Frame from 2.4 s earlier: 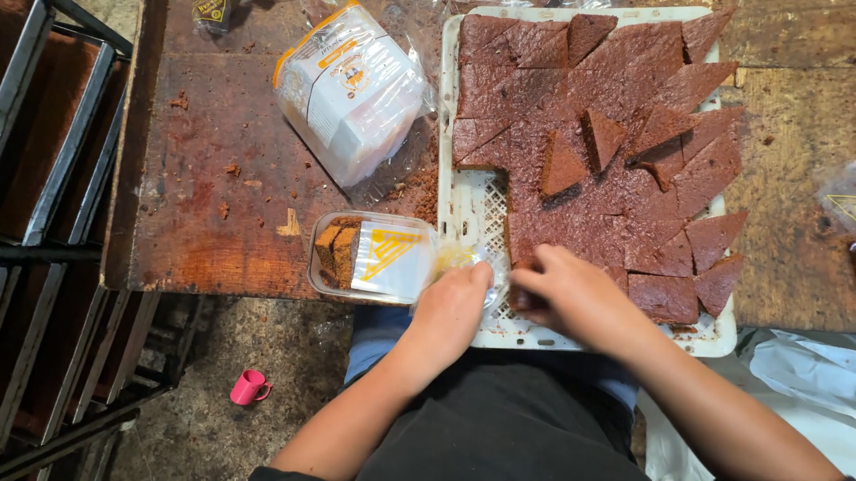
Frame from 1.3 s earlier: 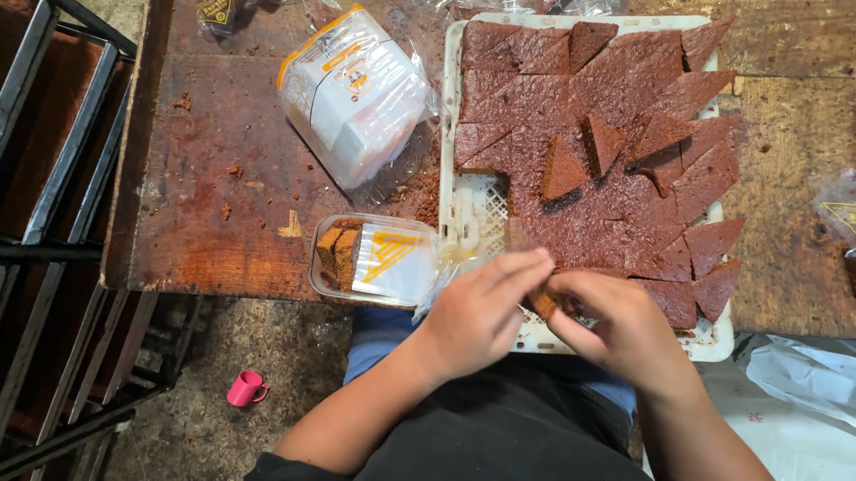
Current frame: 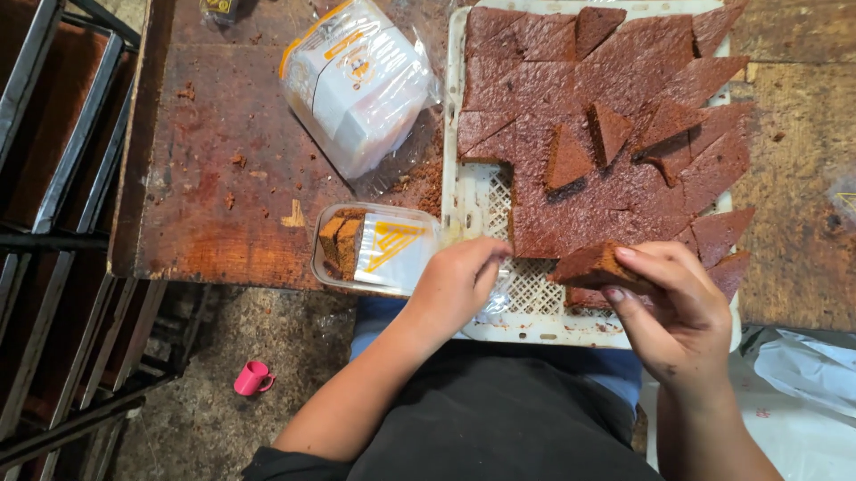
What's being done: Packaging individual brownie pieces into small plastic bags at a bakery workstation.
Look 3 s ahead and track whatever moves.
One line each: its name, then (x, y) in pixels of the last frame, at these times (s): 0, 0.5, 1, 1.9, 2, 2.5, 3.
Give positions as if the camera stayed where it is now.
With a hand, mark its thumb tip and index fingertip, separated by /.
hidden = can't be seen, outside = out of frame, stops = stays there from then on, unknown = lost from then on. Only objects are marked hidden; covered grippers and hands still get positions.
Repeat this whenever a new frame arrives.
triangular brownie piece: (595, 267) (603, 266) (541, 263) hidden hidden hidden hidden
triangular brownie piece: hidden hidden hidden (620, 222) (618, 236) (542, 295) hidden
triangular brownie piece: hidden hidden hidden (601, 241) (602, 256) (610, 260) (610, 260)
small clear plastic bag: (492, 291) (480, 286) (494, 264) hidden hidden hidden hidden
small clear plastic bag: hidden hidden hidden (470, 257) (471, 258) (498, 250) hidden
left hand: (492, 264)/(504, 253) (470, 256)/(468, 257) (531, 310)/(568, 285) (483, 293)/(499, 274) (472, 298)/(500, 274) (511, 301)/(544, 262) (489, 279)/(488, 276)
right hand: (609, 290)/(617, 258) (612, 289)/(617, 262) (548, 293)/(555, 259) (646, 235)/(653, 220) (633, 239)/(660, 237) (545, 312)/(538, 280) (651, 269)/(624, 216)

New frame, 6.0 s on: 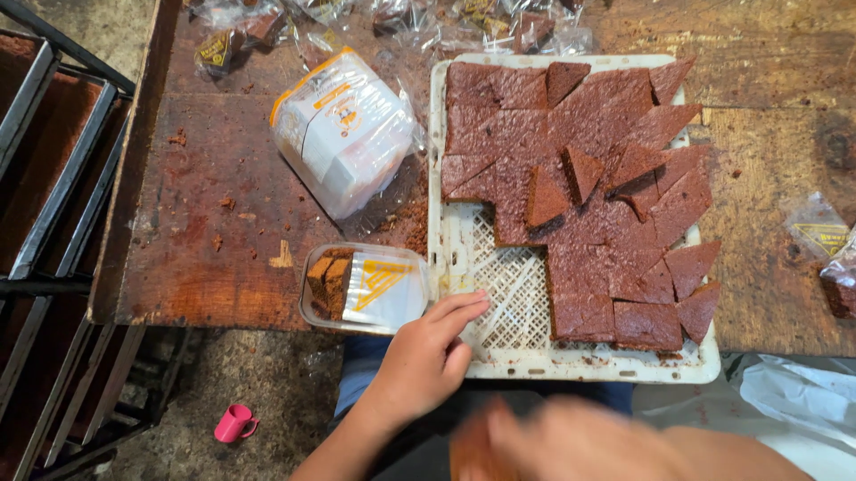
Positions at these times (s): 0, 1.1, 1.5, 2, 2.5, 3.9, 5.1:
triangular brownie piece: (543, 200) (499, 215) (426, 281) hidden hidden hidden hidden
triangular brownie piece: hidden hidden hidden hidden (452, 309) (445, 286) hidden
small clear plastic bag: hidden (393, 286) (432, 283) hidden hidden hidden hidden
small clear plastic bag: hidden hidden hidden (390, 285) (411, 285) (450, 288) hidden
left hand: (453, 347)/(487, 311) (418, 310)/(410, 308) (444, 332)/(470, 299) (428, 317)/(417, 318) (435, 324)/(451, 268) (456, 348)/(482, 302) (393, 316)/(416, 293)

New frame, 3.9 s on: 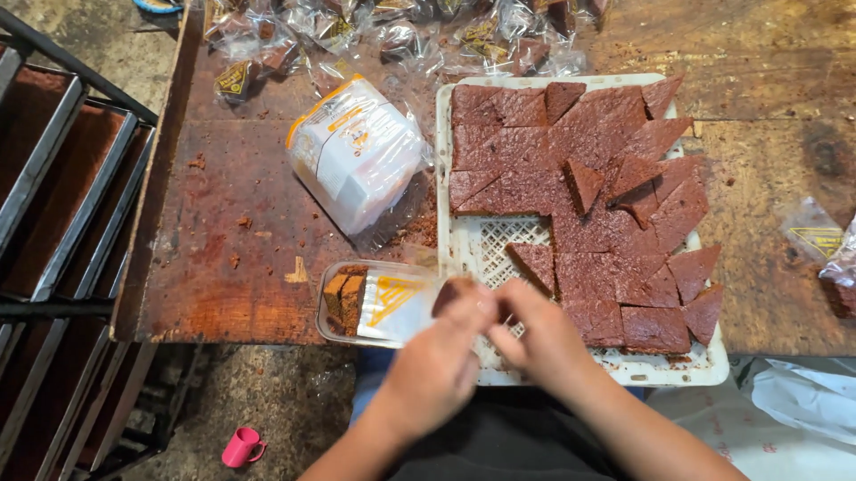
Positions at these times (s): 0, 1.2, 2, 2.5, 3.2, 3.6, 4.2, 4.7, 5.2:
triangular brownie piece: (534, 263) (536, 267) (469, 319) hidden hidden hidden hidden hidden hidden
triangular brownie piece: (633, 176) (633, 176) (633, 176) (616, 199) (591, 231) (493, 309) (497, 327) (491, 312) (478, 332)
small clear plastic bag: hidden (404, 298) (424, 278) hidden hidden hidden hidden hidden hidden
small clear plastic bag: hidden hidden hidden (402, 288) (403, 289) (403, 287) (409, 293) (408, 291) (430, 290)
left hand: (468, 354)/(491, 308) (404, 327)/(426, 304) (452, 327)/(473, 285) (428, 323)/(422, 325) (419, 322)/(423, 308) (430, 325)/(422, 314) (411, 311)/(397, 316) (408, 320)/(420, 294) (446, 346)/(468, 299)
right hand: (487, 327)/(479, 294) (546, 262)/(533, 246) (492, 331)/(470, 307) (615, 189)/(623, 147) (605, 246)/(616, 229) (516, 335)/(503, 315) (506, 335)/(498, 313) (504, 331)/(492, 308) (508, 348)/(489, 333)

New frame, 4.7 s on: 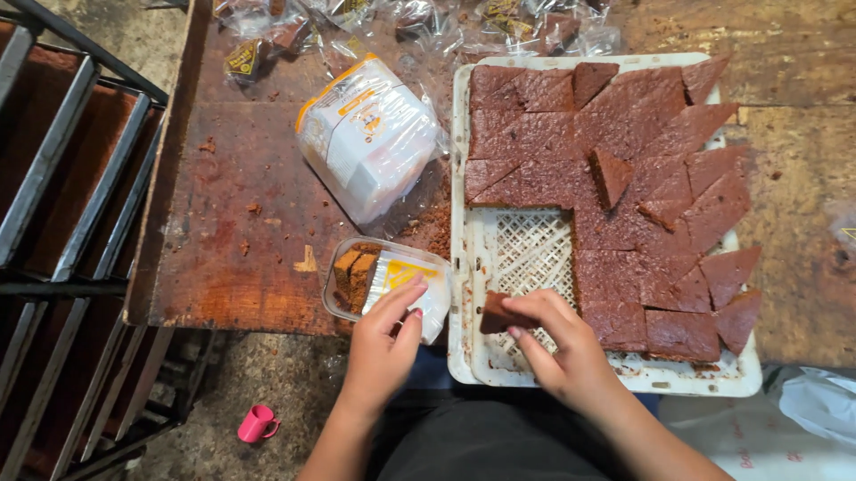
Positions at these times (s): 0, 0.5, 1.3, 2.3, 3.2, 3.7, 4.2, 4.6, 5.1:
triangular brownie piece: (504, 313) (489, 336) (538, 212) hidden hidden hidden hidden hidden hidden
triangular brownie piece: (610, 175) (610, 175) (610, 175) (461, 271) hidden hidden hidden hidden hidden
triangular brownie piece: hidden hidden hidden hidden (505, 233) (557, 246) (480, 276) hidden hidden
triangular brownie piece: hidden hidden hidden hidden (489, 255) (514, 296) (514, 296) (514, 296) (533, 279)
small clear plastic bag: (417, 287) (440, 288) (537, 244) hidden hidden hidden hidden hidden hidden
small clear plastic bag: hidden hidden (401, 287) (482, 282) hidden hidden hidden hidden hidden
small clear plastic bag: hidden hidden hidden hidden (416, 289) (417, 287) (498, 301) hidden hidden
left hand: (417, 318)/(430, 290) (455, 348)/(480, 299) (450, 330)/(457, 311) (478, 347)/(502, 324) (421, 308)/(419, 304) (424, 308)/(418, 300) (492, 362)/(519, 325) (440, 317)/(435, 315) (429, 302)/(427, 295)
right hand: (517, 333)/(505, 309) (520, 352)/(501, 336) (584, 301)/(555, 251) (512, 305)/(488, 274) (518, 237)/(536, 226) (569, 264)/(577, 248) (511, 320)/(512, 300) (549, 283)/(519, 241) (539, 296)/(530, 270)

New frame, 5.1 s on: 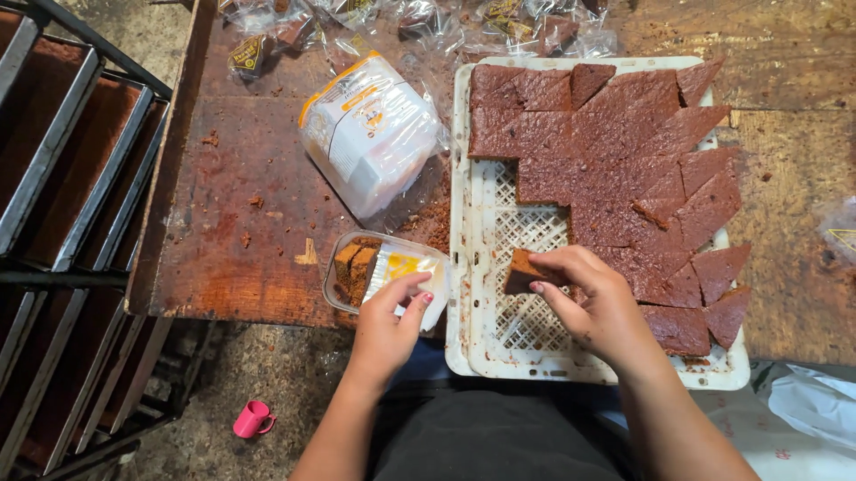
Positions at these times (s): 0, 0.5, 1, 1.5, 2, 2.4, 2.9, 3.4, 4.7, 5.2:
triangular brownie piece: (531, 271) (544, 246) (472, 293) (501, 175) hidden hidden hidden hidden hidden hidden
triangular brownie piece: hidden hidden hidden hidden (536, 216) (519, 273) (531, 283) (502, 303) hidden hidden
small clear plastic bag: (412, 277) (415, 275) (422, 259) (504, 188) hidden hidden hidden hidden hidden hidden
small clear plastic bag: hidden hidden hidden (401, 274) (413, 282) (419, 271) (415, 271) (459, 256) hidden hidden
left hand: (429, 293)/(427, 286) (435, 301)/(431, 297) (442, 317)/(461, 259) (448, 308)/(451, 290) (422, 307)/(424, 303) (422, 277)/(434, 264) (420, 289)/(435, 278) (469, 321)/(493, 280) (431, 303)/(417, 275) (417, 296)/(406, 277)
right hand: (537, 289)/(528, 263) (555, 266)/(552, 236) (499, 312)/(476, 295) (531, 239)/(501, 208) (546, 246)/(555, 237) (531, 293)/(534, 266) (542, 296)/(546, 272) (502, 316)/(498, 280) (602, 259)/(564, 240) (547, 279)/(540, 236)

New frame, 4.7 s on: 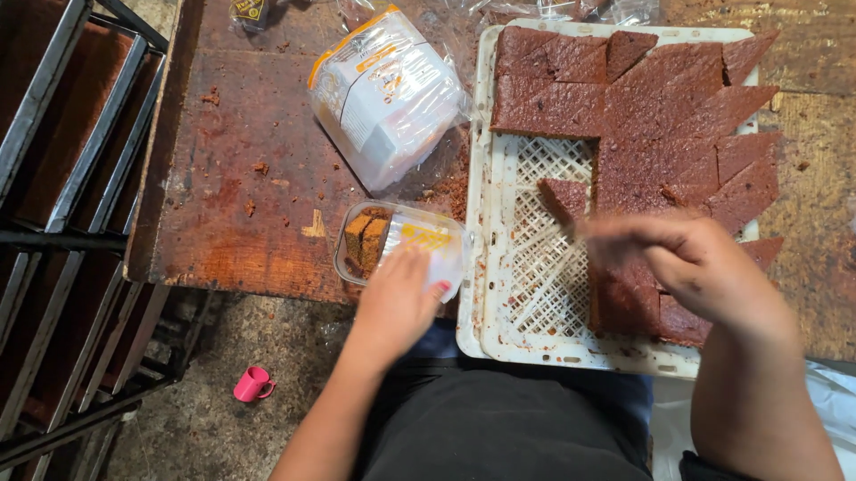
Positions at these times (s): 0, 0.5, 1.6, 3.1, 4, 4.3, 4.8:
triangular brownie piece: hidden hidden hidden (547, 215) (577, 217) (577, 217) (513, 247)
small clear plastic bag: hidden hidden hidden (433, 258) (524, 310) hidden hidden
left hand: (446, 287)/(431, 256) (432, 278)/(421, 258) (435, 295)/(458, 255) (437, 261)/(447, 266) (502, 336)/(530, 321) (462, 292)/(458, 291) (446, 262)/(446, 255)
right hand: (634, 250)/(595, 229) (573, 268)/(567, 222) (541, 209)/(555, 185) (551, 230)/(567, 216) (551, 308)/(517, 251) (624, 215)/(625, 152) (529, 269)/(527, 238)

